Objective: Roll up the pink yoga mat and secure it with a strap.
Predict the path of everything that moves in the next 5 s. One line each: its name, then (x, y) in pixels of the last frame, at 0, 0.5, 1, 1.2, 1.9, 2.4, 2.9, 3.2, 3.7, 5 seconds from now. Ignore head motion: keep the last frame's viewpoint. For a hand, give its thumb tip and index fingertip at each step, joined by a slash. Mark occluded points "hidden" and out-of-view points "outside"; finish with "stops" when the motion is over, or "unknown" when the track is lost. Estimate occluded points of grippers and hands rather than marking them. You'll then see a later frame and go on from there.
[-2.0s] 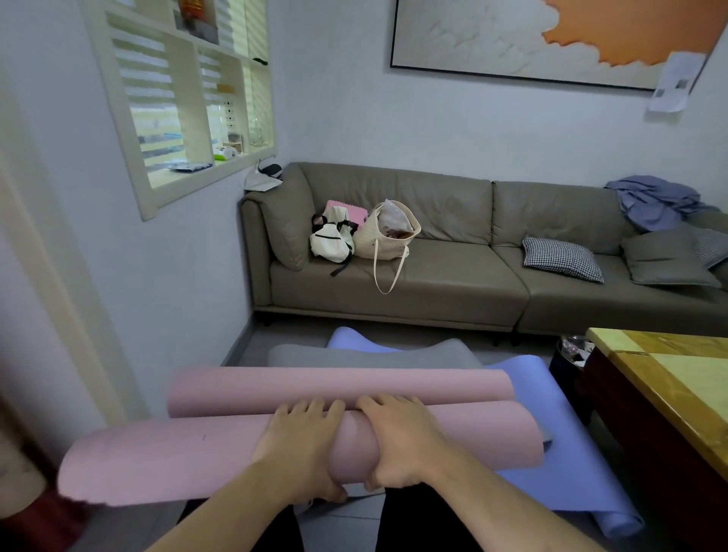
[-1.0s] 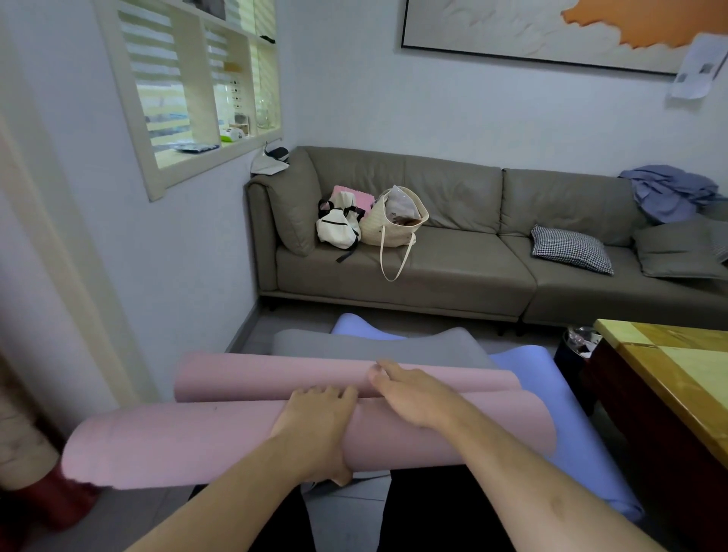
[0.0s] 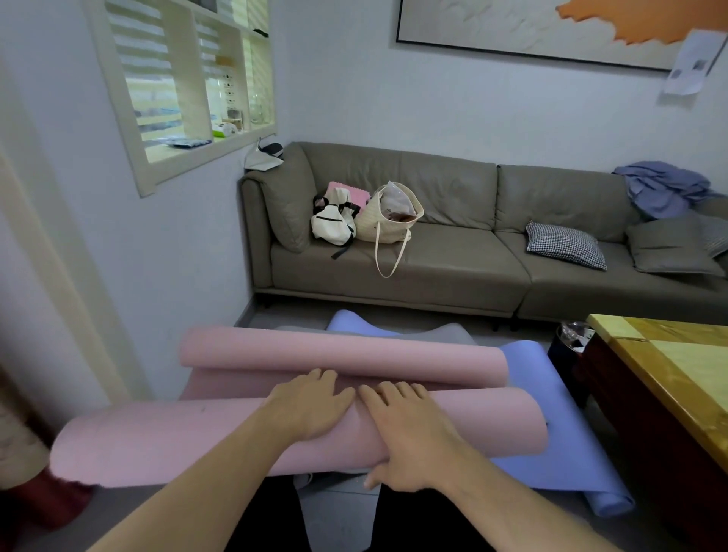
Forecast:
pink yoga mat: (336, 427) (342, 414) (342, 422) (341, 416) (332, 418) (334, 417) (340, 417) (341, 413) (343, 414) (331, 421)
left hand: (348, 385)/(333, 380) (354, 466)/(338, 392) (337, 471)/(337, 400) (335, 467)/(334, 395) (370, 414)/(332, 408) (338, 379)/(331, 393) (358, 387)/(334, 353) (346, 468)/(341, 392) (347, 462)/(345, 392) (358, 385)/(338, 347)
right hand: (362, 482)/(364, 396) (366, 458)/(361, 395) (373, 470)/(367, 404) (369, 466)/(364, 400) (371, 373)/(372, 362) (357, 427)/(367, 392) (372, 462)/(369, 397) (368, 458)/(362, 390) (382, 455)/(369, 395) (372, 476)/(367, 389)

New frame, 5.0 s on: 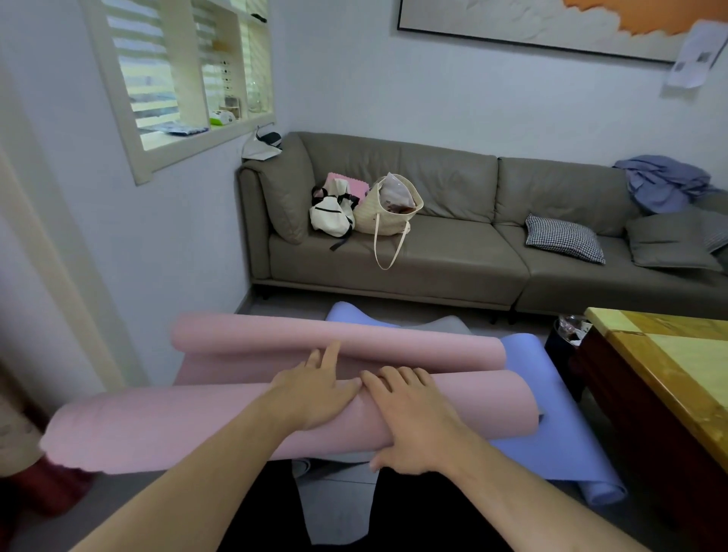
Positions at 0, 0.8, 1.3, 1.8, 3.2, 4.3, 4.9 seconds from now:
pink yoga mat: (330, 412) (339, 403) (336, 405) (330, 405) (339, 395) (328, 391) (335, 387)
left hand: (357, 375)/(337, 338) (342, 455)/(346, 370) (331, 451)/(337, 390) (372, 412)/(335, 351) (345, 434)/(346, 336) (331, 430)/(341, 350) (332, 425)/(339, 354)
right hand: (370, 466)/(366, 380) (376, 449)/(362, 384) (352, 399)/(368, 334) (355, 386)/(364, 343) (383, 436)/(367, 369) (394, 438)/(392, 341) (410, 429)/(402, 353)

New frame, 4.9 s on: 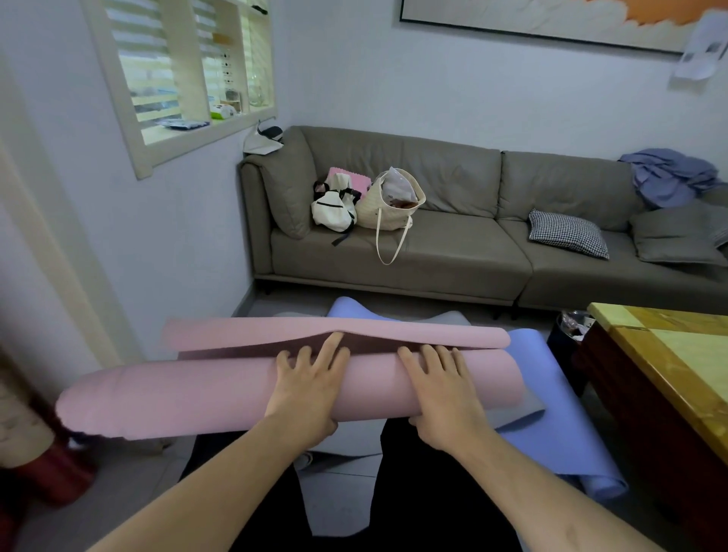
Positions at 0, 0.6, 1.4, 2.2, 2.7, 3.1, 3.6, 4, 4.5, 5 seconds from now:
pink yoga mat: (336, 381) (336, 381) (331, 377) (331, 377) (330, 378) (323, 380) (320, 376) (314, 375) (313, 374) (324, 286)
left hand: (333, 418)/(340, 348) (319, 418)/(332, 350) (316, 441)/(331, 376) (319, 421)/(322, 372) (309, 443)/(310, 371) (312, 429)/(307, 352) (298, 420)/(321, 390) (298, 419)/(315, 380) (324, 413)/(326, 426) (295, 236)/(263, 254)
right hand: (410, 423)/(403, 348) (396, 409)/(396, 344) (379, 342)/(381, 349) (378, 411)/(356, 347) (350, 416)/(352, 348) (342, 419)/(335, 352) (340, 374)/(331, 342) (345, 359)/(340, 362) (362, 410)/(336, 341) (337, 347)/(356, 280)

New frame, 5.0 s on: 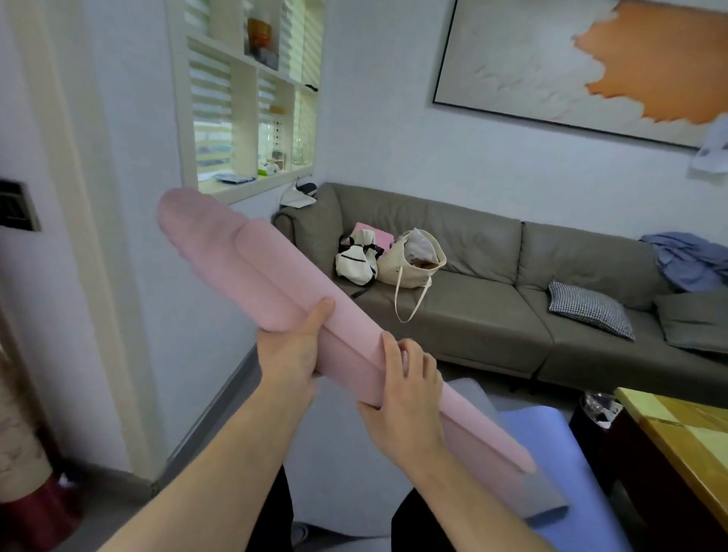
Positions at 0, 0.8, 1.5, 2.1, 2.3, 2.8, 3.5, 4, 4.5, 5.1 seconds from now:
pink yoga mat: (353, 347) (381, 318) (406, 419) (414, 432) (409, 434) (407, 433) (409, 439) (402, 440) (410, 438) (410, 416)
left hand: (333, 298)/(297, 309) (399, 358)/(371, 293) (425, 441)/(407, 380) (433, 454)/(422, 406) (430, 445)/(410, 390) (429, 442)/(400, 388) (432, 448)/(400, 397) (418, 440)/(395, 377) (428, 441)/(403, 379) (420, 419)/(396, 365)
right hand: (358, 411)/(384, 343) (378, 288)/(418, 217) (409, 364)/(428, 323) (416, 380)/(424, 388) (410, 382)/(419, 388) (400, 380)/(396, 389) (409, 379)/(413, 399) (406, 377)/(409, 397) (410, 383)/(416, 400) (410, 427)/(392, 376)

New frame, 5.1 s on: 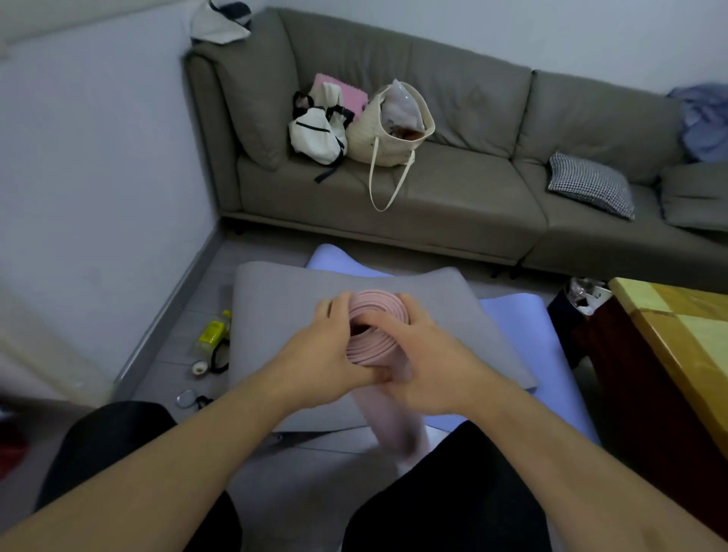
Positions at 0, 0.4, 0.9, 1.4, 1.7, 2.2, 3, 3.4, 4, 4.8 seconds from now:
pink yoga mat: (381, 370) (352, 342) (313, 323) (296, 338) (297, 341) (301, 312) (404, 425) (436, 452) (396, 437) (399, 414)
black elastic strap: (220, 356) (220, 356) (220, 356) (220, 356) (220, 356) (225, 338) (325, 347) (400, 381) (386, 385) (402, 362)
left hand: (395, 375)/(360, 296) (344, 347)/(323, 282) (207, 338)/(208, 333) (210, 361)/(215, 352) (220, 364)/(224, 363) (214, 334)/(212, 336) (337, 323)/(369, 312) (416, 433)/(444, 352) (387, 444)/(396, 349) (399, 414)/(403, 332)
right hand: (381, 384)/(355, 315) (309, 370)/(310, 312) (255, 353)/(245, 320) (247, 378)/(232, 354) (259, 396)/(248, 369) (278, 358)/(266, 329) (378, 429)/(426, 385) (411, 442)/(466, 402) (372, 429)/(406, 388) (398, 374)/(399, 372)

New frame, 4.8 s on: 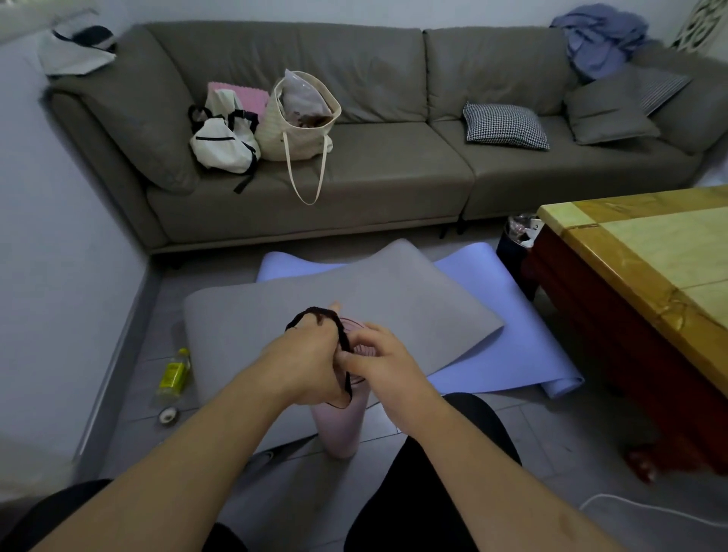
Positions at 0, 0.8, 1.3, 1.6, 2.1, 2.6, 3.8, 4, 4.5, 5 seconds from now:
pink yoga mat: (345, 398) (340, 385) (327, 384) (325, 387) (322, 386) (323, 369) (339, 405) (321, 402) (316, 372) (260, 356)
black elastic strap: (340, 347) (336, 320) (349, 395) (323, 406) (324, 416) (362, 363) (324, 281) (316, 299) (331, 309) (279, 235)
left hand: (344, 398)/(336, 318) (340, 398)/(343, 335) (328, 409)/(324, 327) (323, 355)/(311, 334) (268, 365)/(265, 358) (344, 376)/(320, 312) (192, 193)/(253, 211) (233, 245)/(246, 291) (208, 367)/(191, 389) (332, 367)/(216, 262)
right hand: (332, 360)/(333, 358) (350, 330)/(351, 326) (347, 372)/(346, 369) (356, 354)/(350, 355) (349, 345)/(343, 357) (360, 325)/(350, 337) (311, 270)/(353, 118) (297, 288)/(346, 125) (324, 189)/(395, 33) (398, 125)/(370, 134)

